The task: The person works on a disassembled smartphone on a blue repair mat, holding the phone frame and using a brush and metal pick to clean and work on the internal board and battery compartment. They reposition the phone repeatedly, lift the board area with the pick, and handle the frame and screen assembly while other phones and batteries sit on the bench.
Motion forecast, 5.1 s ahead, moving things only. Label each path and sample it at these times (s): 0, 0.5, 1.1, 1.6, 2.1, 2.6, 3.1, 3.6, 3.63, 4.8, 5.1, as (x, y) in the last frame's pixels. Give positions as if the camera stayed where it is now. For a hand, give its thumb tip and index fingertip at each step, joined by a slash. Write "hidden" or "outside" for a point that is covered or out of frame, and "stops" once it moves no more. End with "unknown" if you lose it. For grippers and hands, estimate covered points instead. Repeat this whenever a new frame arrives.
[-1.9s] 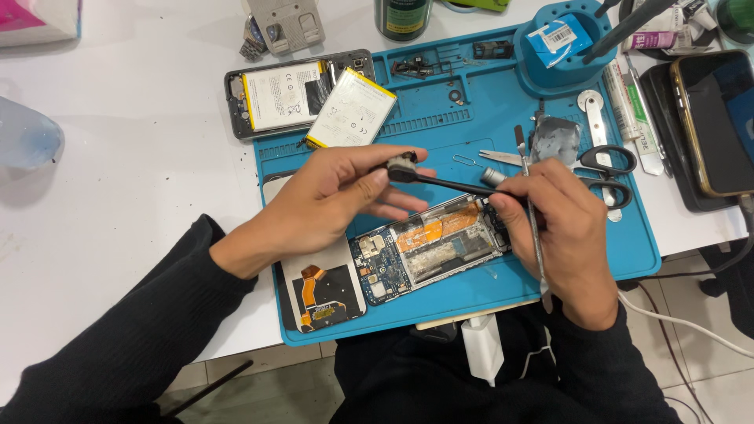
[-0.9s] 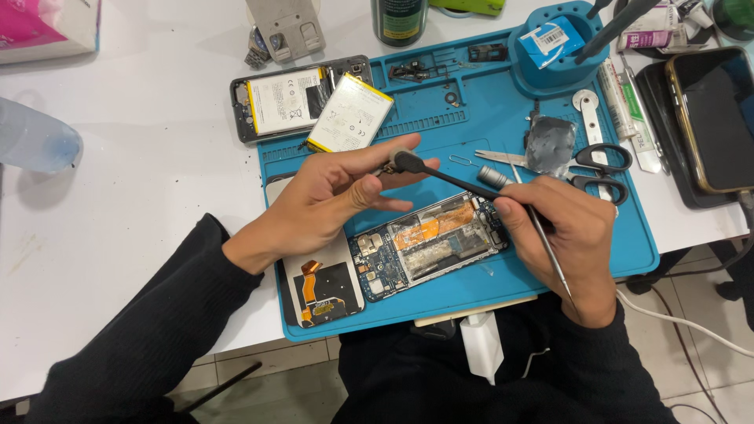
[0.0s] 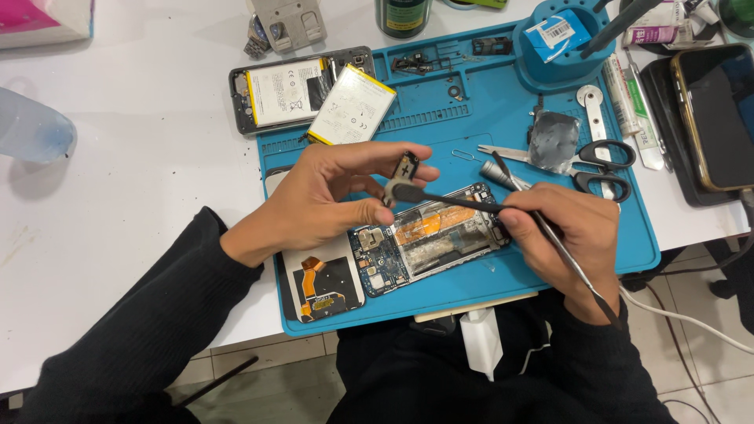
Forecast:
black cleaning brush: (485, 207) (490, 207) (492, 229) (502, 194) (501, 203) (502, 200) (490, 203) (475, 207) (475, 205) (551, 180) (558, 175)
metal pry pick: (556, 241) (570, 240) (578, 253) (577, 235) (575, 238) (574, 234) (567, 239) (536, 252) (531, 250) (612, 234) (610, 233)
small phone speaker module: (401, 178) (407, 190) (402, 185) (402, 189) (398, 195) (398, 177) (398, 176) (390, 169) (391, 167) (414, 189) (483, 227)
left hand: (394, 222)/(424, 151) (398, 236)/(431, 166) (395, 235)/(424, 160) (399, 235)/(429, 163) (396, 239)/(431, 163) (393, 216)/(423, 150) (396, 214)/(421, 148) (387, 194)/(396, 152) (387, 193)/(397, 151) (405, 230)/(423, 160) (431, 226)/(498, 225)
right hand: (499, 208)/(508, 201) (505, 210)/(518, 203) (505, 225)/(521, 214) (513, 201)/(531, 198) (514, 207)/(532, 205) (515, 206)/(533, 200) (510, 208)/(528, 203) (486, 211)/(507, 206) (486, 208)/(507, 203) (562, 184)/(561, 192) (575, 178)/(563, 192)

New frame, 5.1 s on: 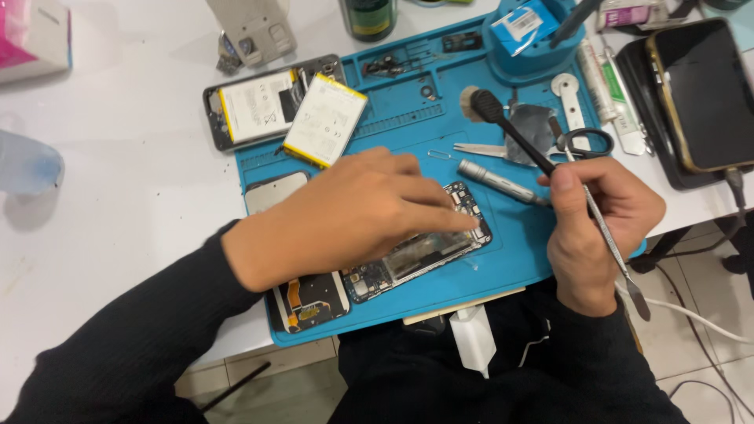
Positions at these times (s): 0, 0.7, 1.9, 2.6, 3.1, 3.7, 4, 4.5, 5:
black cleaning brush: (544, 165) (547, 167) (546, 169) (573, 251) (563, 245) (548, 227) (571, 248) (556, 239) (555, 237)
metal pry pick: (600, 220) (604, 223) (607, 225) (678, 304) (654, 295) (617, 286) (676, 296) (668, 301) (659, 302)
small phone speaker module: (469, 224) (489, 238) (484, 239) hidden hidden hidden hidden hidden hidden
left hand: (418, 227)/(482, 222) (461, 230)/(495, 227) (477, 245)/(496, 230) (442, 252)/(437, 236) (428, 253)/(436, 239) (434, 249)/(431, 237) (437, 251)/(424, 241) (442, 246)/(431, 235) (437, 256)/(424, 238)
right hand: (560, 168)/(551, 181) (565, 174)/(555, 187) (566, 176)/(556, 189) (598, 248)/(612, 256) (579, 246)/(606, 246) (557, 237)/(590, 236) (582, 257)/(611, 257) (563, 248)/(593, 252) (564, 244)/(593, 247)

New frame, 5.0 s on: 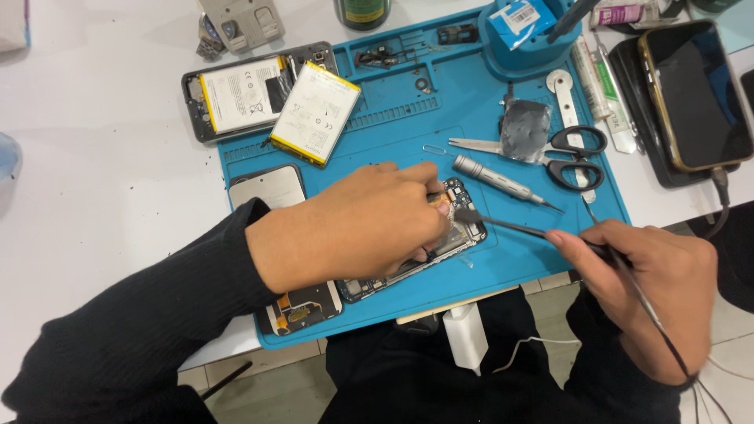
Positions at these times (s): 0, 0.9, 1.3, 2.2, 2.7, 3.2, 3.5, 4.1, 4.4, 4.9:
black cleaning brush: (544, 234) (545, 242) (539, 238) (457, 178) stops
metal pry pick: (642, 297) (628, 292) (627, 294) (519, 223) (525, 240) (535, 257) (526, 260) (530, 256) stops
small phone speaker module: hidden hidden hidden hidden (465, 214) (462, 231) (463, 236) (468, 239) stops
left hand: (427, 253)/(414, 234) (418, 257)/(413, 241) (409, 256)/(410, 242) (441, 233)/(447, 217) (463, 193)/(476, 174) (463, 216)/(466, 200) (461, 223)/(466, 204) (465, 223)/(469, 203) stops
right hand: (552, 241)/(579, 243) (546, 242)/(574, 249) (543, 227)/(565, 236) (473, 195)/(494, 173) (473, 222)/(487, 206) (472, 247)/(480, 228) (472, 249)/(478, 233) stops

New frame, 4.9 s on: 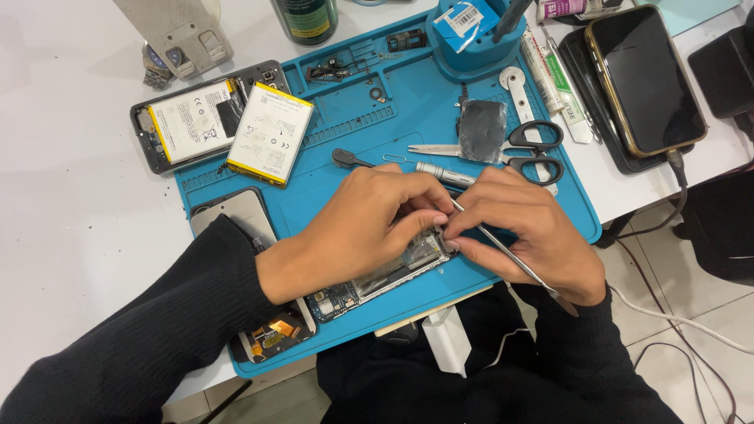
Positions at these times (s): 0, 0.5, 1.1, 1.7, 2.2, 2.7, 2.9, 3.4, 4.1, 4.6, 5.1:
metal pry pick: (509, 251) (504, 251) (507, 253) (509, 260) (497, 255) (505, 264) (507, 265) (518, 258) (524, 258) (522, 260) (527, 264)
left hand: (439, 224)/(446, 209) (440, 228)/(443, 210) (442, 230)/(445, 212) (442, 234)/(446, 217) (432, 246)/(438, 227) (402, 254)/(404, 235) (421, 292)/(435, 243) (439, 320)/(440, 240) (418, 336)/(447, 245) (405, 350)/(427, 264) (399, 355)/(427, 253)
right hand: (452, 250)/(453, 234) (450, 256)/(450, 238) (450, 259)/(455, 236) (448, 261)/(458, 239) (443, 262)/(455, 240) (438, 265)/(452, 245) (446, 265)/(460, 249) (452, 247)/(461, 233) (456, 246)/(466, 232) (456, 251)/(467, 235) (459, 261)/(469, 242)

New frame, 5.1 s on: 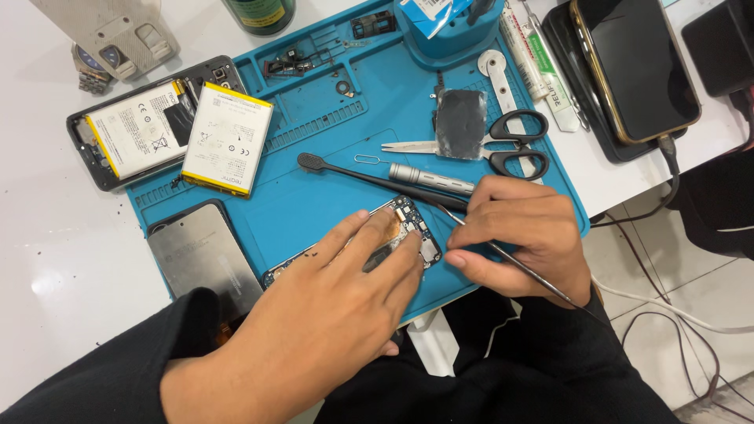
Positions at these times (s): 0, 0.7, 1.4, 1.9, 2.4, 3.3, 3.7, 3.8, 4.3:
metal pry pick: (514, 259) (516, 261) (515, 259) (521, 257) (526, 258) (520, 256) (530, 245) (531, 243) (532, 236)
left hand: (387, 356)/(411, 252) (384, 343)/(410, 253) (392, 348)/(420, 243) (392, 355)/(407, 247) (395, 346)/(420, 239) (395, 342)/(424, 240) (399, 340)/(420, 243) (398, 343)/(416, 246) (399, 333)/(425, 241)
right hand: (445, 258)/(454, 238) (445, 258)/(456, 239) (445, 256)/(456, 239) (447, 255)/(457, 236) (454, 250)/(458, 235) (449, 254)/(449, 236) (466, 231)/(466, 221) (468, 228)/(467, 220) (471, 218)/(469, 211)

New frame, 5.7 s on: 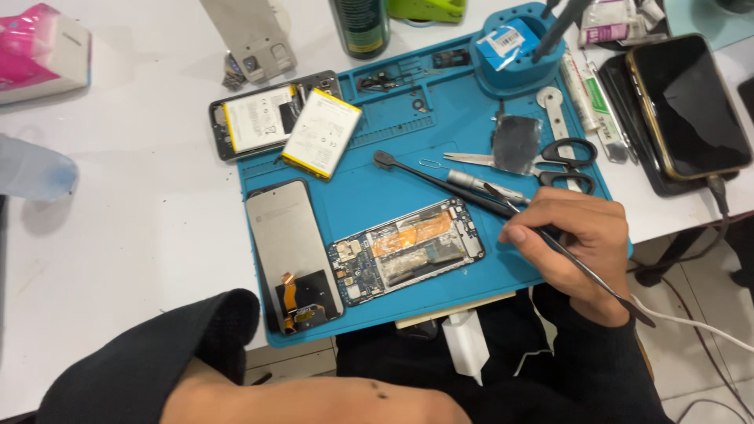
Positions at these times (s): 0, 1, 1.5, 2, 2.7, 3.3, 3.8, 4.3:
metal pry pick: (568, 254) (584, 242) (580, 241) (584, 243) (583, 242) (578, 246) (582, 250) (582, 243)
phone screen assembly with orange flex cable: (293, 257) (305, 252) (272, 156) (283, 220) (270, 226) (310, 119) stops
left hand: outside (319, 329)/(298, 183) (287, 250)/(260, 78) (294, 293)/(287, 156) (296, 305)/(271, 158) (334, 194)/(302, 61) (335, 216)/(266, 196) (382, 248)/(328, 177)
right hand: (508, 227)/(508, 226) (524, 213)/(523, 216) (521, 212)/(519, 216) (524, 213)/(524, 217) (524, 213)/(524, 215) (517, 217)/(517, 216) (520, 223)/(521, 223) (518, 215)/(520, 215)

